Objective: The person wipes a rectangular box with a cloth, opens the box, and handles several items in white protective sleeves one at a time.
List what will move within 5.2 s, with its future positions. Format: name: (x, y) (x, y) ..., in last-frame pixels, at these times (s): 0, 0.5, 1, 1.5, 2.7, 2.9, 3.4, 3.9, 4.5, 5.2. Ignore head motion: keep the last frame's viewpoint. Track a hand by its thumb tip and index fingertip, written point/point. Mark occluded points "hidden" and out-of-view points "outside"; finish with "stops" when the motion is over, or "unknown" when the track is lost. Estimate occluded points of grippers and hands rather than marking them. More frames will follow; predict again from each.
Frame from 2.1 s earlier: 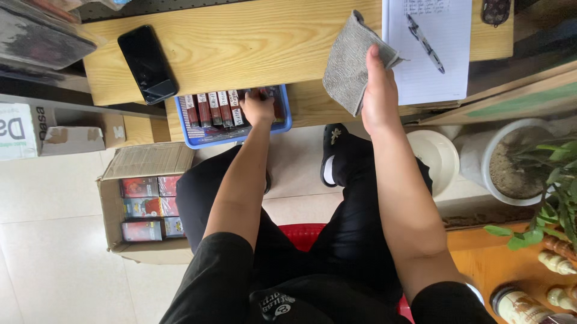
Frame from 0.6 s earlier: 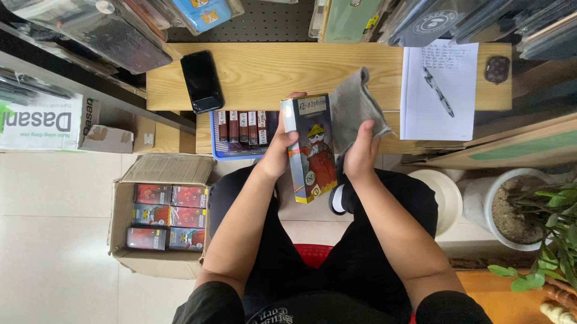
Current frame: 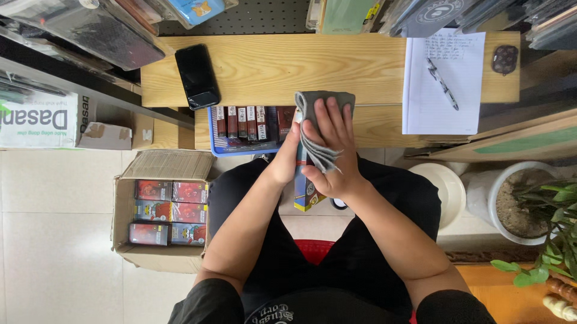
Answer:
grey cloth: (323, 121) (277, 175) (366, 119) (303, 139) (317, 138) (299, 160) (282, 192) (353, 141) (296, 162) (306, 185)
rectangular box with cartoon panda print: (308, 171) (263, 124) (301, 149) (303, 148) (310, 191) (299, 143) (260, 134) (273, 140) (293, 135) (243, 121)
left hand: (303, 124)/(316, 101) (220, 93)/(253, 74) (272, 119)/(299, 94) (278, 112)/(307, 96) (303, 131)/(315, 111) (269, 127)/(296, 108) (212, 109)/(248, 88) (235, 110)/(257, 94) (259, 116)/(281, 104) (191, 117)/(214, 96)
right hand: (303, 176)/(304, 126) (265, 227)/(248, 197) (373, 154)/(370, 112) (278, 188)/(275, 140) (303, 180)/(300, 138) (285, 206)/(273, 168) (273, 233)/(253, 208) (381, 143)/(358, 122) (285, 205)/(274, 168) (311, 183)/(304, 156)

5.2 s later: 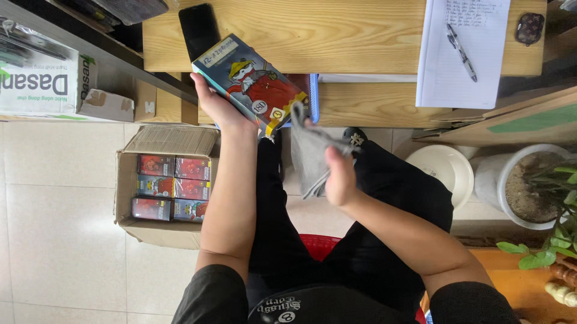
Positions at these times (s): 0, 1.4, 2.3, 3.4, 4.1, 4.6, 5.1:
grey cloth: (315, 153) (343, 116) (340, 120) (344, 113) (367, 97) (311, 123) (319, 149)
rectangular box with cartoon panda print: (251, 86) (278, 100) (272, 97) (248, 91) (311, 121) (307, 97) (257, 89)
left hand: (196, 77)/(220, 58) (209, 105)/(211, 78) (217, 120)/(213, 79) (209, 126)/(184, 79) (292, 79)/(315, 64) (279, 76)/(313, 66) (214, 62)/(237, 37)
right hand: (320, 150)/(314, 123) (360, 106)/(334, 94) (356, 122)/(336, 105) (370, 112)/(353, 96) (397, 86)/(381, 70) (297, 171)/(282, 138) (339, 150)/(327, 149)

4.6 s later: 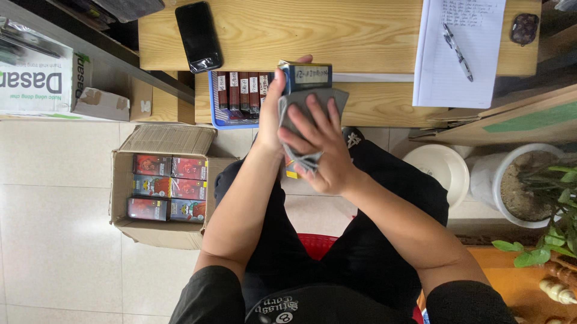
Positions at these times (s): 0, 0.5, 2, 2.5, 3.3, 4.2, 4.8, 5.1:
grey cloth: (309, 121) (317, 148) (353, 120) (378, 103) (358, 132) (368, 137) (349, 123) (350, 135)
rectangular box with cartoon panda print: (306, 95) (256, 87) (327, 131) (342, 130) (317, 100) (320, 103) (303, 95) (299, 91)
left hand: (278, 74)/(312, 64) (212, 59)/(235, 34) (357, 160)/(336, 106) (346, 174)/(337, 125) (347, 135)/(319, 102) (355, 137)/(328, 111) (337, 120)/(317, 100) (323, 112)/(308, 95)
right hand: (296, 170)/(281, 136) (337, 149)/(325, 148) (369, 161)/(343, 127) (394, 117)/(369, 91) (359, 152)/(341, 122) (379, 145)/(355, 117) (354, 135)/(337, 107) (358, 149)/(336, 121)

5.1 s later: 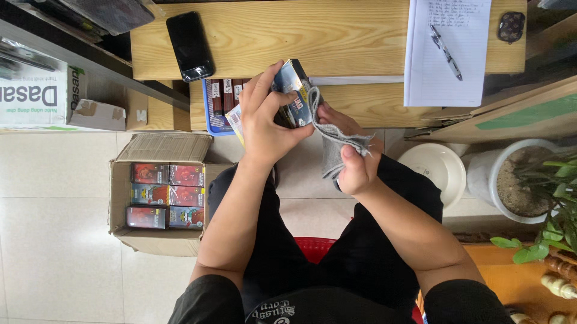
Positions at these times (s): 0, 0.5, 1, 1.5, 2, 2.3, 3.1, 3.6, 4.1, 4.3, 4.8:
grey cloth: (337, 140) (357, 104) (335, 128) (365, 110) (336, 138) (366, 106) (340, 110) (302, 168) (358, 106) (358, 107) (330, 142)
rectangular box with cartoon panda print: (287, 97) (322, 122) (308, 133) (329, 135) (305, 127) (294, 120) (299, 138) (251, 116) (316, 151) (317, 154) (290, 141)
left hand: (311, 117)/(295, 101) (348, 153)/(328, 128) (337, 164)/(315, 133) (339, 179)/(332, 137) (333, 143)/(315, 121) (291, 113)/(285, 101) (260, 88)/(300, 71) (213, 85)/(239, 71) (293, 100)/(315, 89) (294, 103)/(316, 93) (263, 90)/(289, 83)
right hand: (345, 153)/(324, 126) (373, 107)/(344, 91) (359, 165)/(325, 137) (377, 120)/(348, 99) (353, 175)/(327, 143) (413, 95)/(383, 84) (336, 139)/(329, 97) (315, 211)/(290, 179) (362, 133)/(349, 94) (360, 132)/(355, 93) (333, 170)/(318, 131)

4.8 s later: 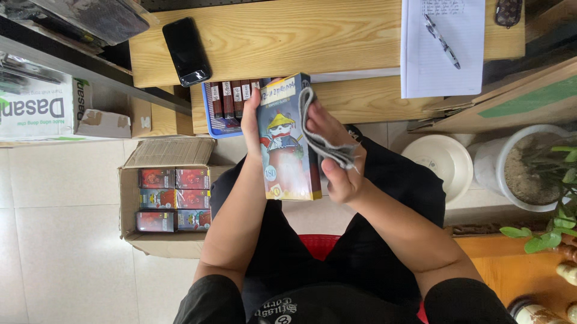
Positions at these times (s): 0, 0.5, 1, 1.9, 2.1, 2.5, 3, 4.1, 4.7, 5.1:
grey cloth: (323, 137) (303, 188) (330, 126) (320, 146) (324, 125) (339, 93) (346, 85) (324, 104) (305, 137) (294, 179)
rectangular box with cartoon panda print: (287, 139) (256, 121) (300, 138) (275, 119) (287, 126) (311, 140) (322, 151) (322, 154) (304, 147) (262, 109)
left hand: (257, 90)/(283, 81) (230, 88)/(260, 78) (261, 92)/(285, 86) (237, 80)/(252, 78) (242, 82)/(262, 78) (276, 102)/(297, 93) (294, 107)/(320, 100) (313, 106)/(315, 99) (289, 94)/(289, 94) (234, 74)/(240, 80)
right hand: (327, 165)/(310, 127) (323, 226)/(290, 197) (335, 141)/(318, 114) (328, 163)/(308, 134) (332, 145)/(313, 117) (344, 113)/(334, 91) (362, 96)/(356, 93) (331, 127)/(317, 104) (320, 169)/(295, 145) (314, 214)/(284, 191)

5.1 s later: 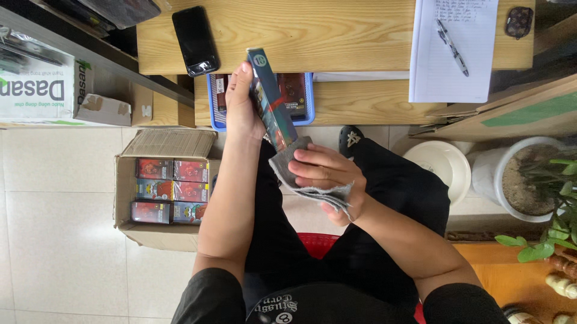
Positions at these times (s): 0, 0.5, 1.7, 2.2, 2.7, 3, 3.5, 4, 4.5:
grey cloth: (305, 176) (338, 110) (324, 152) (314, 135) (347, 104) (364, 91) (331, 143) (291, 140) (320, 111)
rectangular box with cartoon panda print: (272, 103) (320, 148) (269, 100) (289, 120) (320, 137) (328, 140) (289, 102) (268, 92) (307, 158)
left hand: (247, 66)/(252, 73) (325, 100)/(311, 90) (239, 59)/(245, 66) (281, 79)/(271, 79) (315, 106)/(304, 95) (327, 111)/(319, 86) (239, 81)/(259, 60) (230, 68)/(258, 43) (300, 90)/(329, 79)
right hand: (324, 211)/(294, 187) (344, 141)/(326, 107) (342, 179)/(322, 147) (318, 152)/(305, 131) (352, 122)/(342, 94) (379, 99)/(364, 96) (342, 116)/(329, 121) (299, 191)/(277, 160) (299, 160)/(297, 118)

